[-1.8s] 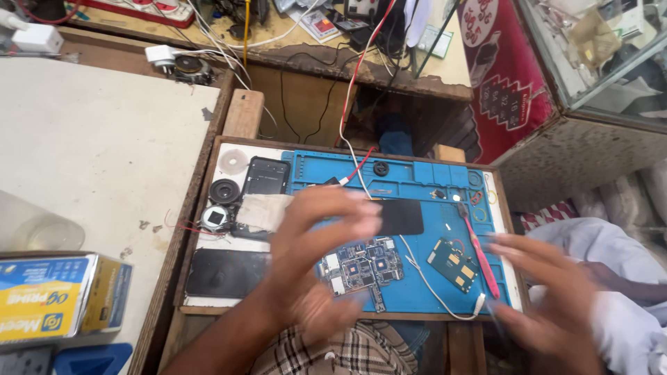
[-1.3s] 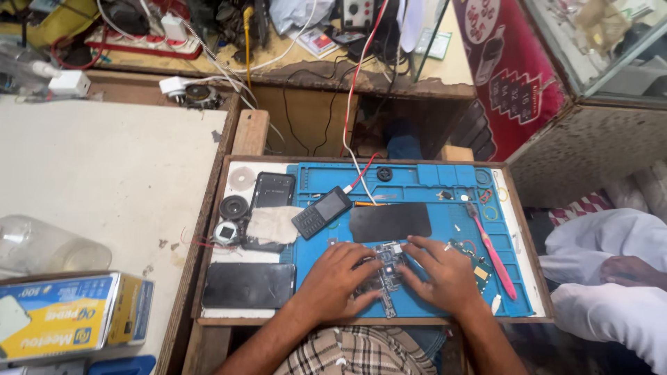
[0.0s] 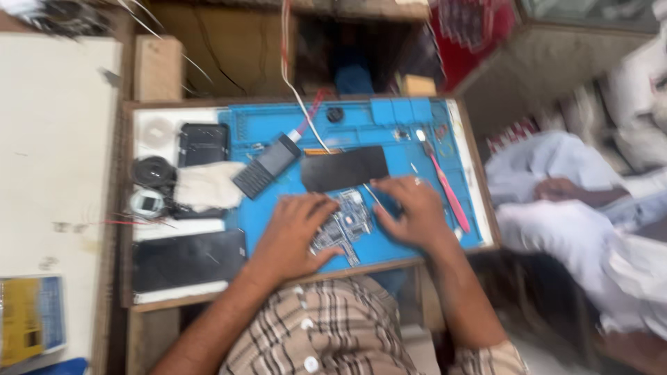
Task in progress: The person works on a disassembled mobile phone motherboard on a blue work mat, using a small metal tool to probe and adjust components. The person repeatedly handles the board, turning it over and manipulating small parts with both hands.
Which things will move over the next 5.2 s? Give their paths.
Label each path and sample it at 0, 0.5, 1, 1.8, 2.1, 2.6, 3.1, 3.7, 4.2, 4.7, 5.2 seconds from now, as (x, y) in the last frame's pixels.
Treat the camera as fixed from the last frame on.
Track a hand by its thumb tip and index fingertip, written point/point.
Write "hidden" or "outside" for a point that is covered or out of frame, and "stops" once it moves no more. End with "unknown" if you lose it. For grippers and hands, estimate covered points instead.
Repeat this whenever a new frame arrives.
blue phone motherboard: (343, 222) (344, 233) (341, 226) (344, 222) (342, 229) (341, 228) (346, 225) (347, 225) (347, 225) (343, 223) (336, 191)
left hand: (340, 255)/(334, 203) (339, 257)/(337, 210) (339, 257)/(334, 211) (339, 252)/(334, 211) (337, 255)/(333, 214) (338, 259)/(335, 217) (340, 255)/(336, 212) (339, 255)/(337, 211) (337, 253)/(337, 207) (328, 247)/(327, 213) (317, 193)/(315, 190)
right hand: (377, 208)/(377, 186) (367, 240)/(361, 205) (393, 219)/(390, 209) (387, 218)/(385, 212) (387, 217)/(386, 209) (386, 221)/(387, 214) (387, 221)/(390, 213) (391, 218)/(391, 208) (385, 205)/(376, 190) (390, 208)/(384, 199) (380, 194)/(382, 187)

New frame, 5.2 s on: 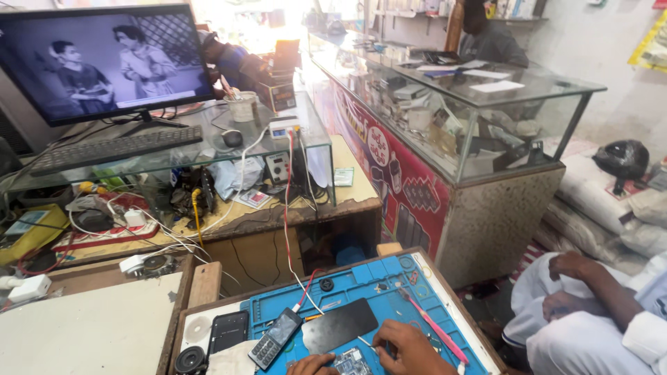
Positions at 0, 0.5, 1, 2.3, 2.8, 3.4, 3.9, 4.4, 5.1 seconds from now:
blue phone motherboard: (351, 365) hidden hidden (354, 366) (356, 367) (350, 370) outside outside outside
left hand: (337, 372)/(335, 370) (336, 360)/(338, 352) unknown
right hand: (379, 353)/(379, 347) (378, 345)/(377, 341) (380, 343)/(378, 343) (374, 368)/(373, 361) (371, 368)/(372, 357) (368, 355)/(367, 348) (365, 363)/(364, 355) (364, 372)/(364, 363) outside

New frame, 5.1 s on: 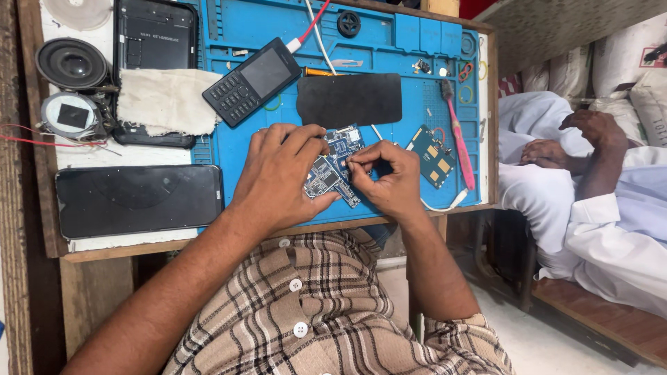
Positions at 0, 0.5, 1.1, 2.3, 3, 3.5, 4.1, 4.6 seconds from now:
blue phone motherboard: (335, 165) (332, 159) (334, 154) (334, 153) (332, 148) (328, 130) (332, 147) (332, 149)
left hand: (333, 199)/(324, 149) (333, 194)/(323, 140) (336, 190)/(328, 141) (338, 190)/(328, 142) (328, 181)/(322, 135) (310, 132)/(314, 122) (337, 185)/(325, 136) (336, 186)/(324, 136)
right hand: (352, 163)/(357, 159) (351, 159)/(355, 153) (347, 154)/(355, 149) (348, 153)/(358, 149) (347, 152)/(356, 149) (343, 143)/(352, 140) (346, 152)/(354, 147) (347, 152)/(354, 147)

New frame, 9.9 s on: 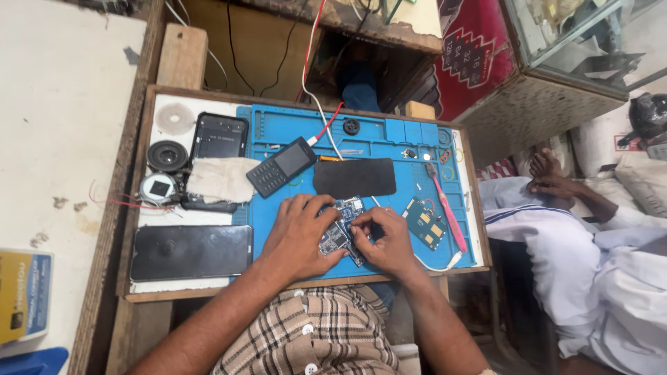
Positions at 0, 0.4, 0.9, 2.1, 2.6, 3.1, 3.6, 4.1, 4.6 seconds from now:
blue phone motherboard: (342, 227) (341, 225) (342, 225) (367, 225) (361, 224) (361, 224) (360, 224) (359, 218) (352, 226)
left hand: (343, 254)/(336, 215) (345, 254)/(337, 217) (346, 254)/(339, 216) (353, 250)/(356, 213) (350, 250)/(351, 214) (351, 250)/(350, 213) (347, 253)/(348, 212) (347, 246)/(345, 208) (343, 258)/(339, 218)
right hand: (355, 228)/(356, 223) (354, 227)/(357, 222) (353, 227)/(356, 218) (386, 231)/(386, 224) (386, 228)/(385, 221) (386, 228)/(385, 222) (387, 229)/(387, 222) (387, 221)/(388, 216) (381, 227)/(385, 222)

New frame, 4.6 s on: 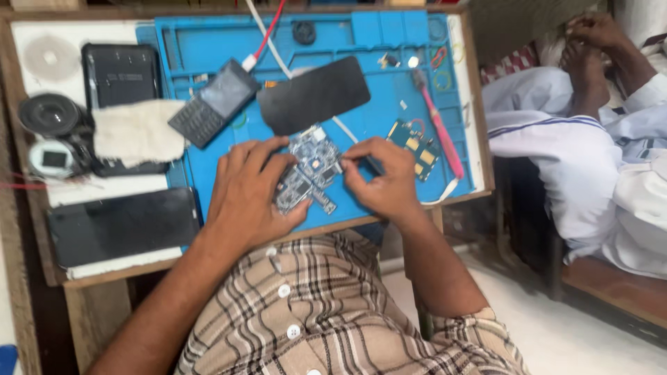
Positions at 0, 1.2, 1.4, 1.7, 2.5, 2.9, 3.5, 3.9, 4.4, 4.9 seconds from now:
blue phone motherboard: (310, 170) (308, 179) (309, 179) (307, 178) (311, 176) (303, 181) (296, 177) (296, 173) (299, 174) (307, 179)
right hand: (347, 166)/(350, 160) (326, 173)/(331, 171) (326, 174)/(331, 171) (325, 173)/(330, 171) (327, 174)/(331, 171) (326, 173)/(330, 168) (317, 169)/(322, 163) (315, 169)/(321, 162) (318, 168)/(323, 161) (327, 173)/(332, 166)

